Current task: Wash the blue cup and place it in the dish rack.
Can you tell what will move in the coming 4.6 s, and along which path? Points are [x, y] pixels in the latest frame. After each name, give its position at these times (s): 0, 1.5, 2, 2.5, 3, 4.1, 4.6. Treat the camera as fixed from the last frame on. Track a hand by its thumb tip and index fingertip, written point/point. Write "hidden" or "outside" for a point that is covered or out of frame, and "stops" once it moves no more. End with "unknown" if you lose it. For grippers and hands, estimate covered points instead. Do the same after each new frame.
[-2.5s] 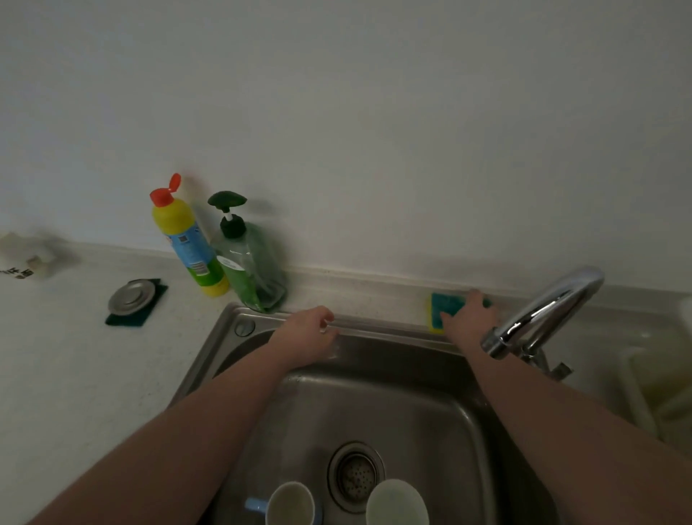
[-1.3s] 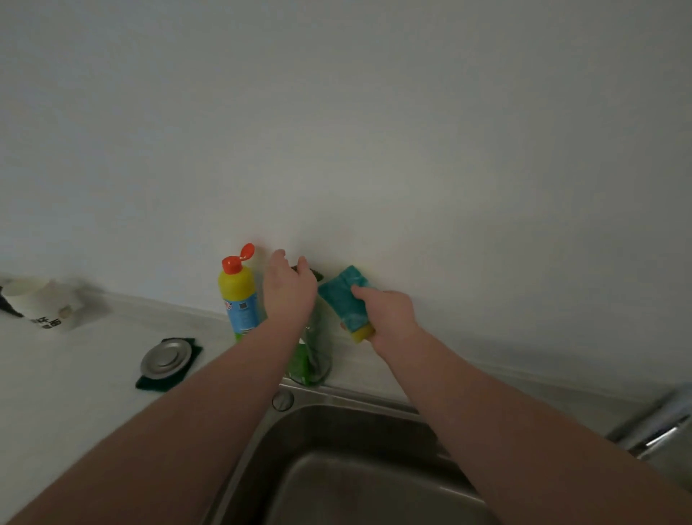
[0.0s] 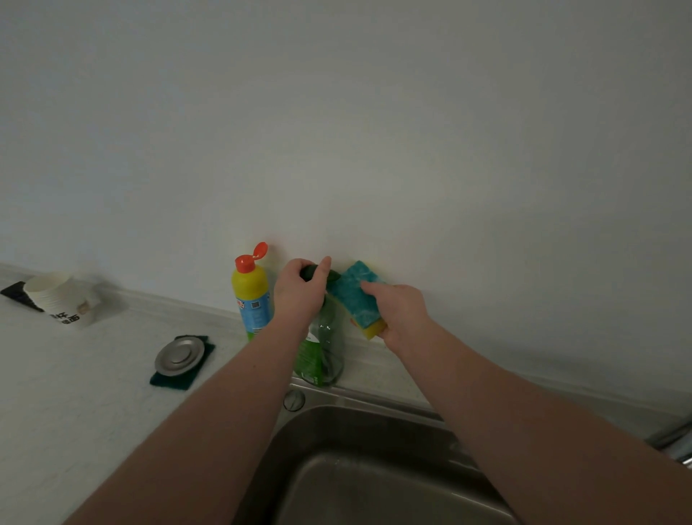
yellow and green sponge: [359, 297] [388, 489] outside outside [449, 483] [454, 426] [450, 451]
blue mug with cat picture: outside outside outside outside [378, 479] [429, 388] [432, 410]
left hand: [326, 255]/[319, 268] outside outside outside [368, 479]/[354, 498] [416, 417]/[400, 417] [419, 432]/[405, 430]
right hand: [354, 286]/[364, 293] [386, 481]/[395, 475] [394, 518]/[401, 512] [398, 518]/[405, 509] [451, 467]/[457, 455] [446, 462]/[431, 409] [464, 476]/[436, 413]

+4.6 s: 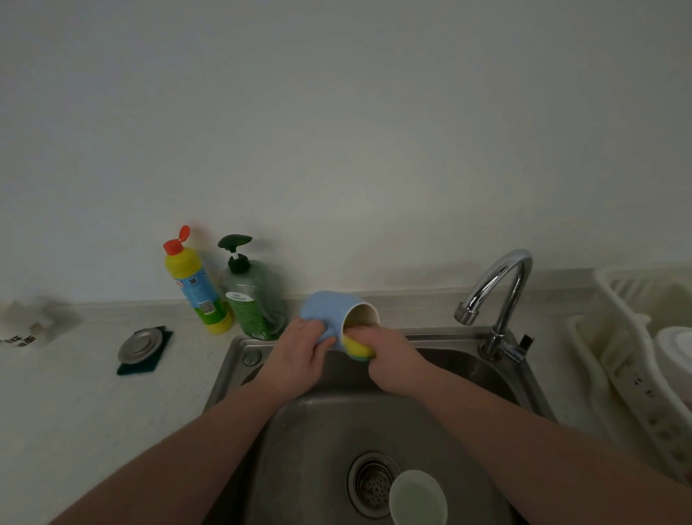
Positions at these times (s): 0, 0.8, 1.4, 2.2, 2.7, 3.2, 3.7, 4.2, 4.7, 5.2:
yellow and green sponge: [357, 345] [354, 344] [353, 333] [367, 342] [372, 347] [373, 361] [370, 362] [353, 345] [372, 376] [377, 390]
blue mug with cat picture: [338, 319] [339, 311] [336, 303] [349, 315] [356, 319] [361, 338] [359, 332] [356, 318] [359, 340] [359, 354]
left hand: [327, 335]/[321, 339] [325, 329]/[319, 335] [323, 318]/[313, 325] [338, 321]/[322, 331] [345, 321]/[331, 329] [350, 328]/[335, 332] [322, 339]/[341, 292] [363, 335]/[346, 283] [361, 374]/[370, 307] [365, 381]/[373, 320]
right hand: [368, 359]/[345, 322] [365, 352]/[343, 313] [370, 349]/[343, 309] [397, 389]/[360, 346] [385, 368]/[356, 333] [381, 373]/[357, 347] [374, 372]/[357, 342] [348, 347]/[341, 319] [367, 371]/[343, 343] [382, 398]/[353, 360]

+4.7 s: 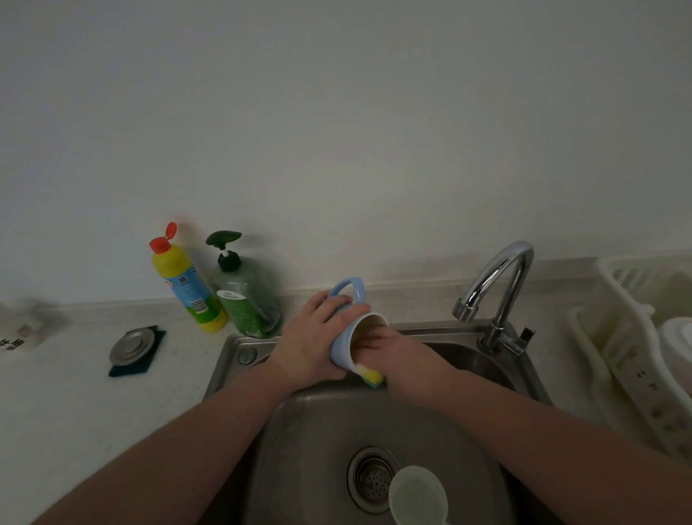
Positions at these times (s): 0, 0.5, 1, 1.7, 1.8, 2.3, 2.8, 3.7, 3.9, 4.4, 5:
yellow and green sponge: [369, 375] [374, 389] [372, 388] [386, 430] [392, 437] [389, 442] [388, 431] [388, 431] [393, 441] [382, 405] [381, 404]
blue mug with cat picture: [354, 339] [353, 353] [359, 362] [370, 404] [370, 410] [370, 413] [369, 406] [365, 405] [371, 413] [370, 379] [367, 381]
left hand: [358, 372]/[366, 304] [362, 380]/[368, 317] [368, 391]/[373, 327] [365, 437]/[380, 366] [366, 441]/[384, 369] [366, 450]/[385, 376] [361, 444]/[378, 374] [360, 442]/[380, 374] [365, 446]/[387, 380] [385, 408]/[361, 344] [369, 409]/[366, 340]
right hand: [363, 370]/[338, 342] [379, 397]/[349, 359] [377, 394]/[349, 363] [384, 432]/[362, 405] [395, 442]/[361, 409] [393, 447]/[361, 422] [386, 432]/[362, 403] [406, 463]/[364, 413] [400, 445]/[367, 421] [387, 424]/[369, 396] [380, 402]/[363, 389]

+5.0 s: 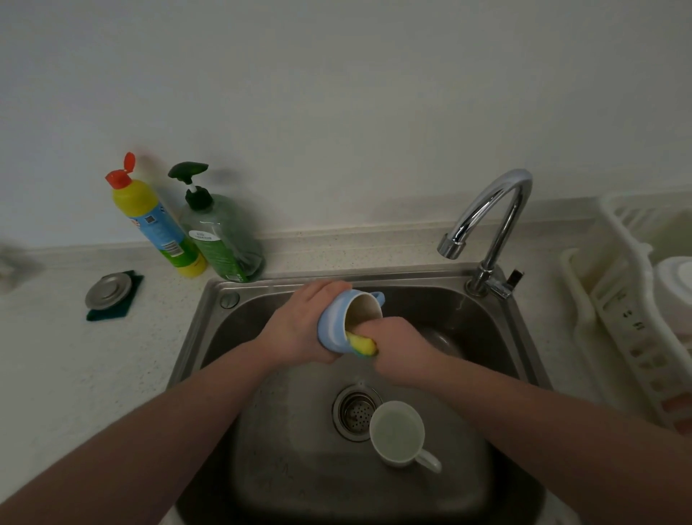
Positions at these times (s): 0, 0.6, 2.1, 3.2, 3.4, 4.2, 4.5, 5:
yellow and green sponge: [361, 344] [363, 358] [361, 341] [368, 304] [363, 301] [363, 314] [381, 332] [376, 362]
blue mug with cat picture: [347, 322] [344, 333] [344, 318] [326, 320] [320, 322] [325, 323] [346, 344] [349, 368]
left hand: [349, 349]/[347, 281] [343, 373]/[357, 296] [343, 355]/[352, 288] [337, 350]/[344, 290] [329, 346]/[334, 293] [311, 303]/[334, 314] [334, 328]/[360, 337] [337, 349]/[352, 351]
right hand: [360, 343]/[344, 330] [397, 394]/[362, 366] [366, 344]/[340, 320] [410, 355]/[372, 309] [395, 331]/[360, 285] [370, 347]/[346, 299] [371, 305]/[378, 308] [366, 341]/[368, 327]

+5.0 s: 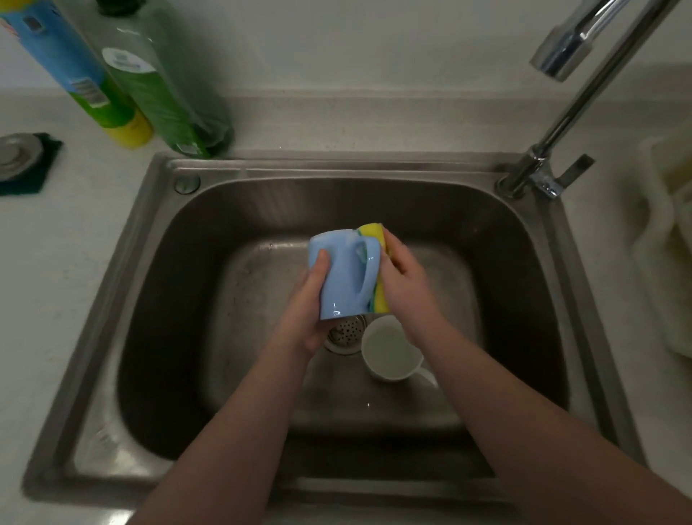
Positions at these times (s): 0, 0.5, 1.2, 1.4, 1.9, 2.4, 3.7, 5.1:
yellow and green sponge: [378, 267] [366, 271] [371, 260] [381, 262] [389, 263] [382, 259] [398, 258] [396, 266]
blue mug with cat picture: [343, 274] [334, 282] [340, 273] [346, 268] [352, 270] [345, 261] [356, 260] [353, 255]
left hand: [329, 248]/[346, 256] [339, 257]/[338, 258] [341, 244]/[351, 249] [330, 247]/[354, 251] [336, 248]/[360, 252] [328, 236]/[340, 235] [343, 247]/[347, 235] [326, 240]/[354, 237]
right hand: [368, 239]/[370, 225] [355, 255]/[367, 227] [362, 242]/[369, 219] [379, 233]/[365, 235] [392, 230]/[373, 237] [375, 231]/[368, 228] [388, 232]/[373, 232] [388, 232]/[363, 236]

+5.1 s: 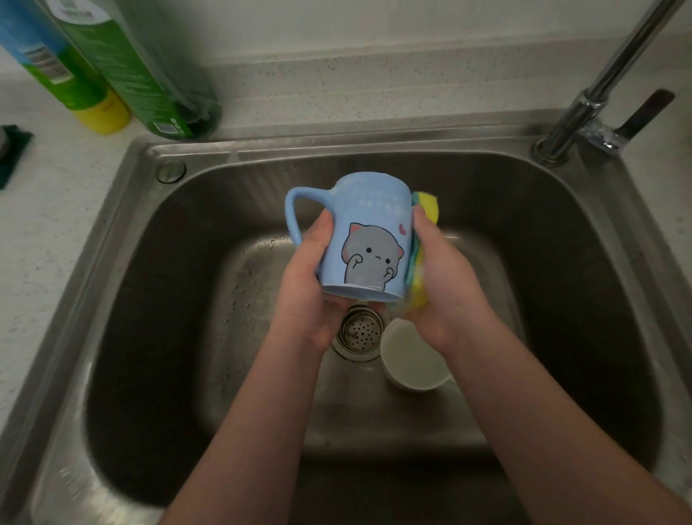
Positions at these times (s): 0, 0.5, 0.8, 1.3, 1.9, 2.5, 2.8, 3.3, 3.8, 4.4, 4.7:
yellow and green sponge: [419, 249] [409, 226] [423, 242] [418, 233] [407, 231] [399, 231] [402, 234] [410, 231] [405, 234] [406, 231] [396, 221]
blue mug with cat picture: [367, 236] [353, 228] [365, 229] [358, 225] [355, 239] [355, 242] [359, 248] [358, 237] [356, 251] [355, 248] [348, 247]
left hand: [331, 217]/[365, 217] [306, 217]/[351, 216] [312, 219]/[359, 218] [311, 217]/[324, 214] [321, 205]/[357, 215] [333, 201]/[351, 213] [343, 213]/[358, 218] [323, 195]/[337, 217] [334, 204]/[360, 220] [314, 204]/[371, 213] [311, 204]/[366, 210]
right hand: [408, 206]/[376, 215] [397, 198]/[391, 183] [406, 194]/[373, 200] [385, 208]/[382, 199] [368, 222]/[385, 193] [389, 202]/[389, 177] [392, 205]/[394, 184] [398, 197]/[389, 194] [392, 198]/[377, 206] [400, 197]/[378, 214] [381, 201]/[376, 178]

